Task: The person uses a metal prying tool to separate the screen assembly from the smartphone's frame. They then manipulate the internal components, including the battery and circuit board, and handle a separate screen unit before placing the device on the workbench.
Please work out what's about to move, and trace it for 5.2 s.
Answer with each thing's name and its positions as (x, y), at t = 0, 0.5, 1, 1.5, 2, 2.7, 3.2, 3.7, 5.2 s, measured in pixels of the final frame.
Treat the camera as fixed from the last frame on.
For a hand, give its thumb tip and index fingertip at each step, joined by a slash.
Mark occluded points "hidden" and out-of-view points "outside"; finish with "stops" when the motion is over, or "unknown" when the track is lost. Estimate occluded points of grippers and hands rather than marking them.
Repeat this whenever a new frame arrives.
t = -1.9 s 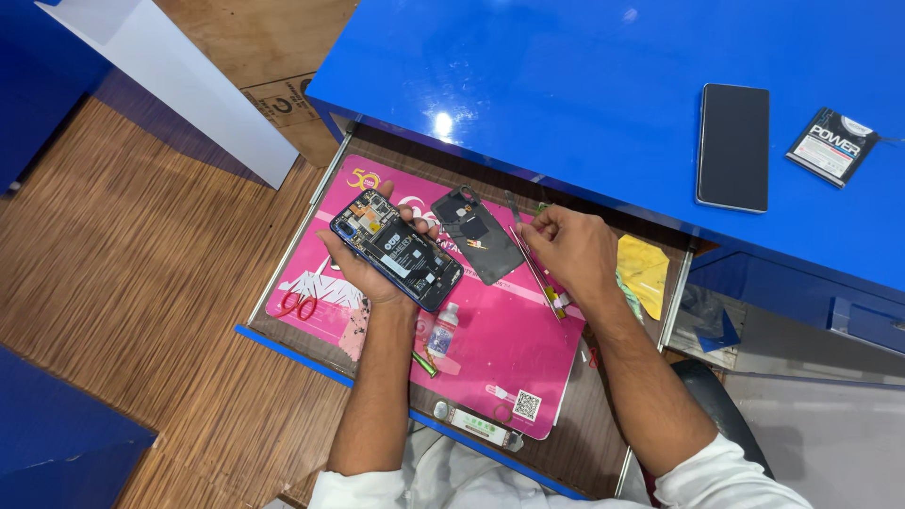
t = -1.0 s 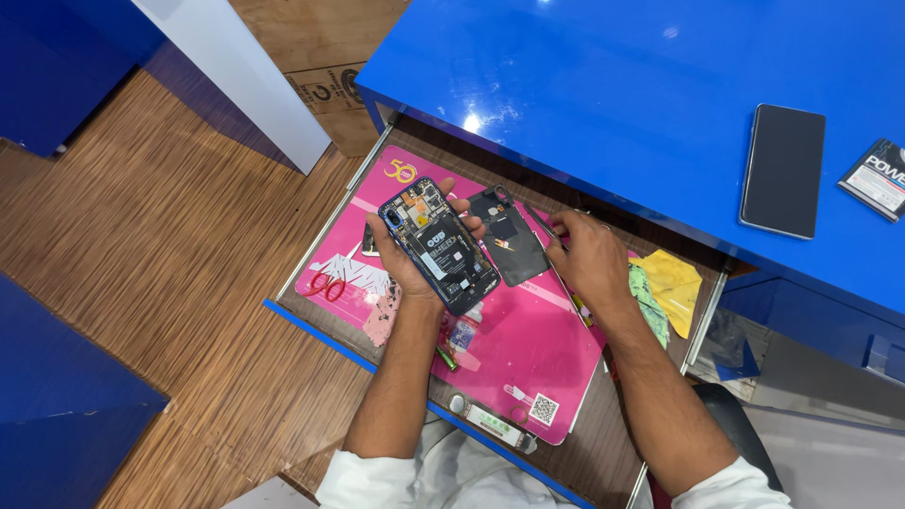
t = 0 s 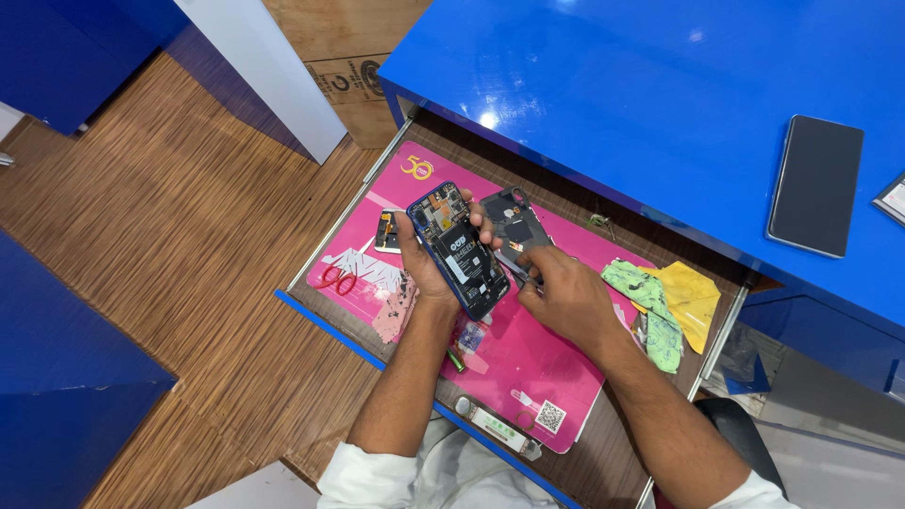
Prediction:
blue smartphone with open back: (458, 250) (488, 262) (498, 264) (500, 266) (499, 284) (512, 290) (510, 293) (506, 301) (512, 280)
left hand: (391, 217)/(466, 196) (451, 234)/(480, 221) (468, 251)/(489, 231) (481, 257)/(492, 233) (450, 236)/(516, 228) (478, 236)/(544, 220) (485, 231)/(545, 241) (482, 233)/(543, 249) (483, 231)/(518, 225)
right hand: (525, 287)/(525, 260) (483, 314)/(492, 259) (494, 302)/(500, 264) (500, 295)/(504, 266) (512, 296)/(521, 265) (531, 275)/(536, 264) (531, 274)/(536, 267) (532, 280)/(534, 268) (519, 279)/(537, 254)

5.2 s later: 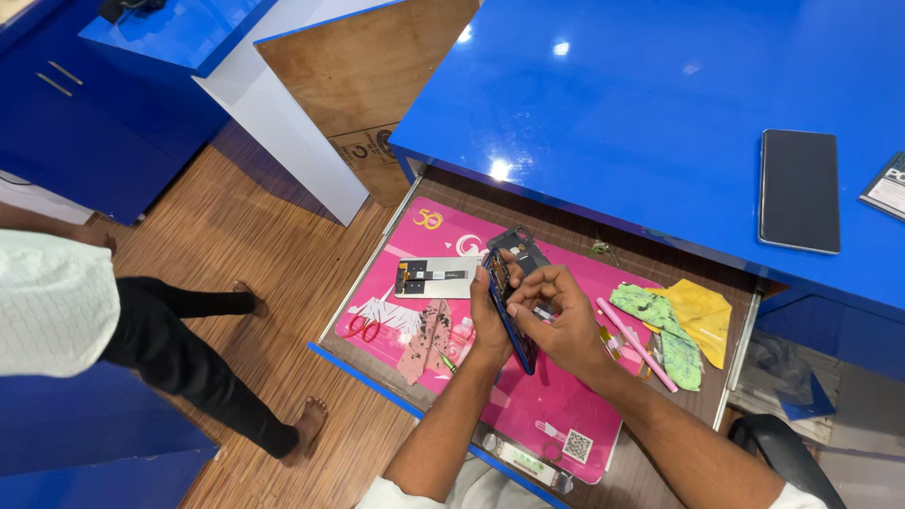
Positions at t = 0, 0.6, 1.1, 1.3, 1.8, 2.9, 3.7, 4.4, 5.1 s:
blue smartphone with open back: (509, 311) (516, 313) (513, 311) (515, 311) (511, 312) (504, 312) (506, 313) (505, 313) (487, 309)
left hand: (476, 269)/(510, 260) (490, 281)/(515, 263) (491, 283)/(513, 262) (493, 285)/(513, 262) (471, 276)/(509, 261) (459, 275)/(506, 261) (469, 271)/(503, 262) (471, 275)/(504, 267) (420, 264)/(492, 249)
right hand: (514, 309)/(527, 284) (517, 303)/(532, 275) (513, 304)/(529, 278) (514, 303)/(531, 280) (520, 294)/(532, 276) (507, 320)/(496, 300) (510, 310)/(498, 293) (507, 317)/(497, 303) (535, 291)/(528, 265)

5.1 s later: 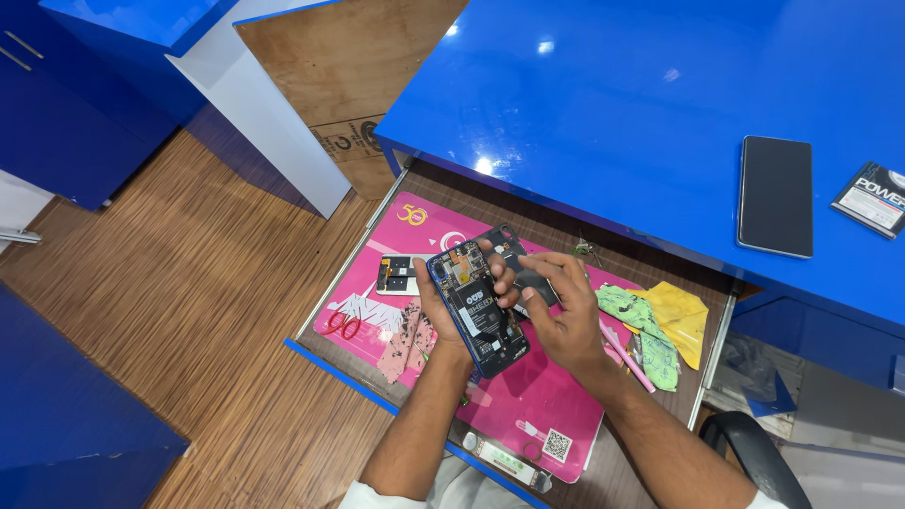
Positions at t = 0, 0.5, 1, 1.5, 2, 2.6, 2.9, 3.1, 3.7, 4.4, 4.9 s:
blue smartphone with open back: (478, 308) (485, 308) (485, 308) (487, 309) (487, 308) (492, 316) (485, 308) (468, 297) (491, 283) stops
left hand: (410, 261)/(485, 247) (424, 262)/(496, 245) (423, 263)/(495, 245) (425, 264)/(495, 248) (432, 266)/(496, 247) (441, 266)/(503, 250) (421, 264)/(477, 252) (409, 257)/(447, 253) (454, 252)/(458, 247) stops
right hand: (527, 292)/(521, 265) (499, 310)/(492, 283) (498, 310)/(491, 279) (499, 310)/(493, 279) (499, 308)/(491, 276) (508, 305)/(493, 290) (488, 317)/(485, 276) (477, 350)/(482, 296) (515, 300)/(511, 277) (518, 292)/(516, 269) (516, 300)/(514, 275)

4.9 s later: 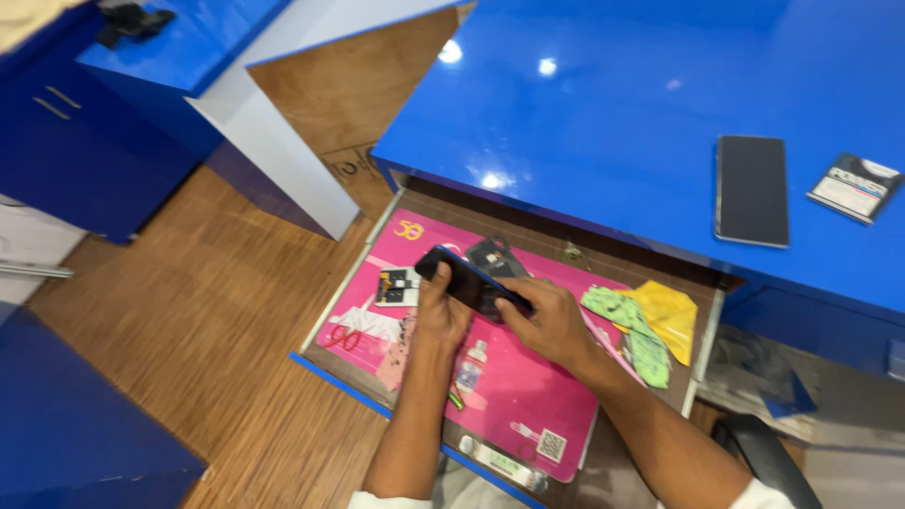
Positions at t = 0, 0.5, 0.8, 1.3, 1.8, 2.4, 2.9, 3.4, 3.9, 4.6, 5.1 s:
blue smartphone with open back: (474, 286) (459, 281) (454, 284) (458, 295) (451, 306) (454, 306) (446, 295) stops
flat metal prying tool (tweezers): hidden (551, 311) (551, 311) (527, 328) (547, 308) (541, 288) (522, 329) stops
left hand: (440, 261)/(444, 255) (432, 260)/(431, 255) (426, 264)/(425, 261) (418, 279)/(430, 270) (411, 287)/(421, 277) (414, 290)/(424, 279) (422, 294)/(431, 283) (430, 297)/(439, 286) (432, 301)/(440, 289) stops
right hand: (499, 303)/(495, 279) (573, 269)/(573, 262) (571, 343)/(577, 335) (520, 334)/(523, 320) (537, 314)/(524, 292) (525, 314)/(522, 299) (487, 324)/(492, 313) stops

